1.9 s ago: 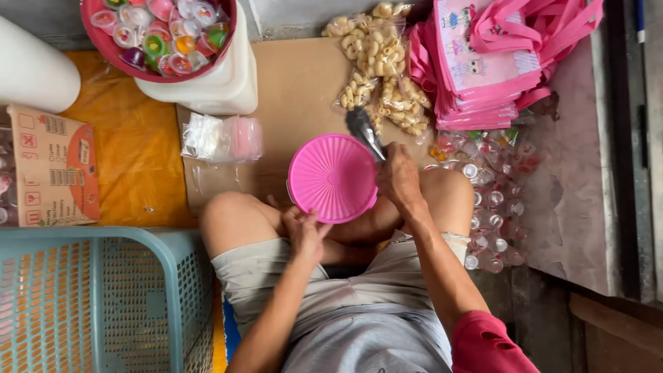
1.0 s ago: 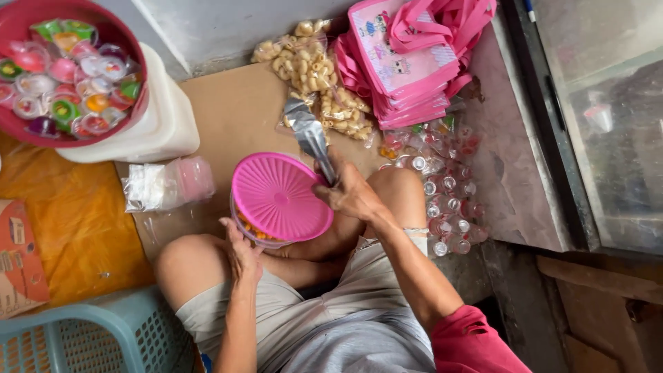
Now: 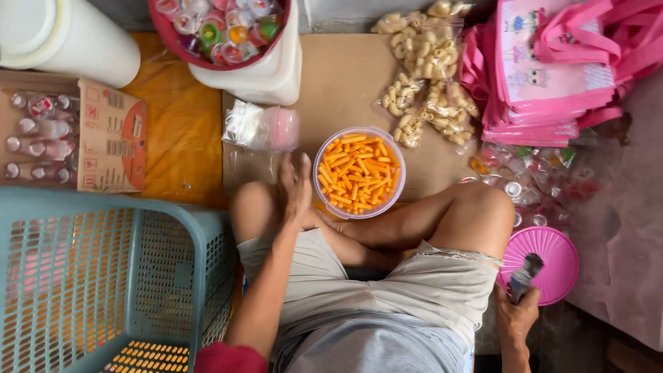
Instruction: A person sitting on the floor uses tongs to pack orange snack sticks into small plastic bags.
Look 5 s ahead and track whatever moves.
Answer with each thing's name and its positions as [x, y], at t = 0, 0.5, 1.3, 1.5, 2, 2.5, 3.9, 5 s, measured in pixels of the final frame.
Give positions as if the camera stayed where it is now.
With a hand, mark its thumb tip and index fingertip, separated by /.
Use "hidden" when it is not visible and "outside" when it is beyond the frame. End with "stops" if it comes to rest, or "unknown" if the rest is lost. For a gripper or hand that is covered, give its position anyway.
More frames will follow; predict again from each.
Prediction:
metal tongs: [523, 280] [546, 279] [395, 206] [398, 212] [428, 219] [410, 224] [429, 218] [342, 239]
small clear plastic bag: hidden [232, 125] [339, 235] [350, 253] [346, 252] [354, 247] [359, 232] [380, 274]
left hand: [303, 157]/[287, 149] [231, 135]/[234, 131] [310, 213]/[311, 219] [327, 233]/[326, 222] [341, 234]/[330, 227] [368, 260]/[368, 245] [359, 291]/[317, 240] [375, 243]/[385, 240]
right hand: [497, 284]/[517, 295] [512, 276]/[518, 282] [356, 238]/[371, 224] [368, 252]/[379, 237] [389, 239]/[402, 236] [364, 247]/[377, 241] [376, 229]/[391, 228] [388, 295]/[396, 243]

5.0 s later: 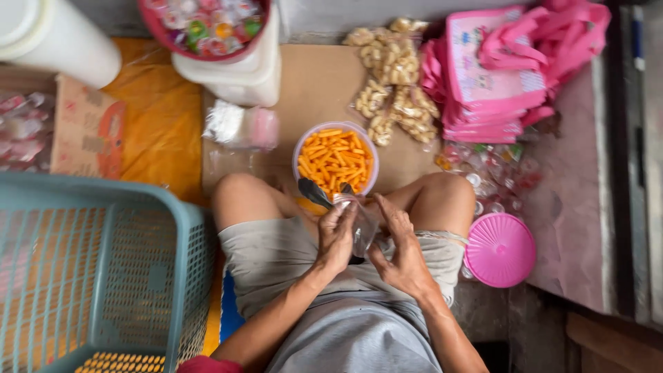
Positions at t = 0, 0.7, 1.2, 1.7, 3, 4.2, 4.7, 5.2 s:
metal tongs: [327, 199] [309, 166] [375, 168] [419, 181] [378, 165] [369, 181] [334, 220] [293, 201]
small clear plastic bag: hidden hidden hidden [224, 118] [323, 170] [298, 198] [253, 180] [267, 191]
left hand: [358, 202]/[366, 200] [333, 183]/[341, 172] [372, 210]/[386, 195] [257, 126]/[253, 123] [336, 183]/[321, 195] [326, 200]/[324, 191] [266, 172]/[271, 174] [311, 195]/[293, 196]

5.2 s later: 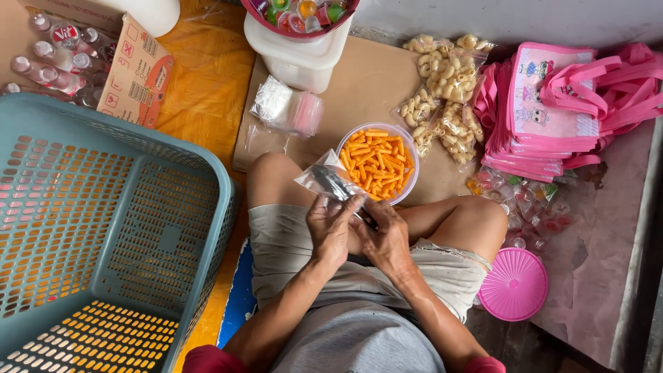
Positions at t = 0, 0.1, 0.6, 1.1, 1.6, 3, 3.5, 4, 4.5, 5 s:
metal tongs: [347, 197] [337, 200] [296, 168] [279, 161] [306, 152] [332, 179] [301, 167] [299, 174] stops
small clear plastic bag: [326, 181] [316, 181] [273, 146] [234, 109] [173, 113] [289, 139] [270, 140] [277, 151] [272, 150] [267, 149]
left hand: [370, 195]/[351, 192] [349, 194]/[330, 185] [304, 149]/[280, 134] [273, 133]/[193, 88] [230, 101]/[137, 83] [323, 162]/[301, 110] [307, 161]/[280, 113] [306, 172]/[277, 117] [288, 163]/[272, 114] [289, 157]/[261, 120]
right hand: [350, 222]/[358, 200] [340, 221]/[348, 199] [303, 194]/[316, 163] [288, 185]/[297, 145] [308, 179]/[316, 163] [338, 204]/[353, 173] [303, 199]/[322, 152] [301, 206]/[324, 170] [301, 206]/[320, 188] [301, 211]/[321, 193]

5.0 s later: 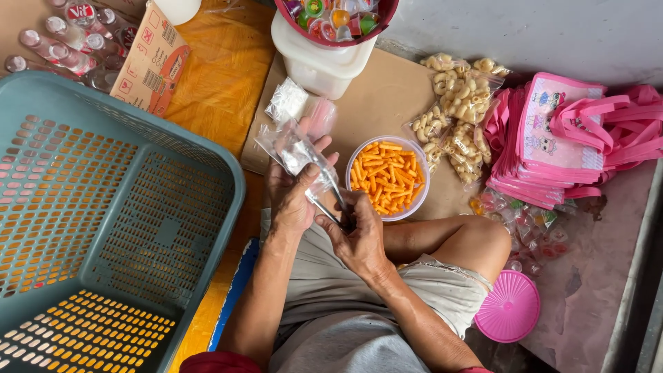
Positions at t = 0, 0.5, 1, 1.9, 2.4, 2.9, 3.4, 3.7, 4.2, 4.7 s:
metal tongs: [319, 184] [312, 190] [419, 202] [400, 227] [415, 209] [417, 210] [414, 202] [411, 199] [403, 224] [399, 220]
small clear plastic bag: [292, 153] [253, 132] [295, 144] [334, 183] [325, 177] [332, 176] [333, 177] [333, 177] [370, 204] [359, 195]
left hand: [315, 165]/[287, 123] [282, 136]/[254, 107] [308, 133]/[308, 129] [345, 173]/[341, 166] [327, 164]/[332, 164] [337, 160]/[340, 162] [339, 163]/[337, 163] [340, 165]/[337, 162] [396, 205]/[384, 188] [383, 193]/[366, 177]
right hand: [318, 219]/[340, 202] [321, 230]/[332, 211] [416, 232]/[441, 208] [401, 247]/[411, 223] [427, 236]/[432, 213] [428, 236]/[433, 217] [434, 225]/[431, 210] [433, 224]/[434, 211] [407, 253]/[408, 239] [404, 235]/[406, 231]

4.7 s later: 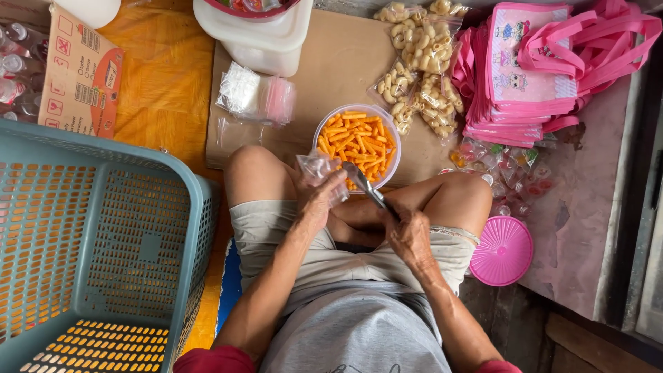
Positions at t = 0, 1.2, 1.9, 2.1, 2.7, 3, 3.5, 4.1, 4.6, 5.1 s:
metal tongs: [371, 192] [386, 170] [355, 184] [372, 181] [359, 188] [395, 185] [385, 166] [391, 173] [386, 189] [379, 176]
small clear plastic bag: [322, 175] [304, 153] [309, 150] [302, 148] [307, 146] [302, 153] [300, 156] [300, 157] [305, 150] [298, 152]
small bunch of orange snack sticks: hidden hidden hidden hidden [319, 159] [309, 161] [306, 165] [307, 165] [300, 141] [296, 147]
left hand: [346, 169]/[327, 155] [291, 138]/[302, 139] [299, 132]/[311, 134] [294, 129]/[304, 134] [311, 137]/[316, 137] [305, 146]/[309, 144] [304, 150]/[308, 149] [303, 149]/[308, 148] [307, 140]/[313, 139] [304, 142]/[308, 141]
right hand: [378, 206]/[381, 202] [391, 194]/[394, 191] [358, 207]/[359, 199] [373, 204]/[378, 192] [366, 214]/[377, 188] [406, 204]/[408, 184] [407, 182]/[406, 165] [398, 190]/[404, 176] [394, 206]/[397, 186] [390, 194]/[393, 171]

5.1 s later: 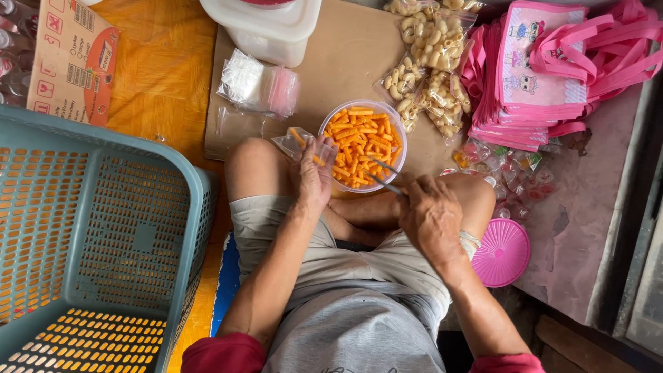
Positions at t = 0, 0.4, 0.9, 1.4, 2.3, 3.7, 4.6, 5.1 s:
metal tongs: [388, 178] [388, 138] [384, 154] [361, 179] [381, 143] [390, 191] [401, 158] [384, 145]
small clear plastic bag: [305, 148] [304, 149] [302, 147] [328, 150] [306, 147] [306, 144] [296, 145] [295, 144]
small bunch of orange snack sticks: [302, 143] [300, 144] [299, 142] [327, 144] [298, 143] [300, 140] [290, 142] [289, 141]
left hand: [312, 138]/[315, 137] [311, 142]/[316, 140] [309, 140]/[315, 138] [345, 148]/[342, 146] [315, 144]/[317, 139] [312, 139]/[319, 135] [311, 144]/[313, 141] [312, 144]/[314, 141]
right hand: [398, 197]/[403, 174] [405, 155]/[404, 135] [404, 173]/[405, 158] [371, 203]/[376, 179] [411, 151]/[398, 139] [402, 207]/[403, 190] [413, 177]/[418, 161] [411, 168]/[408, 150]

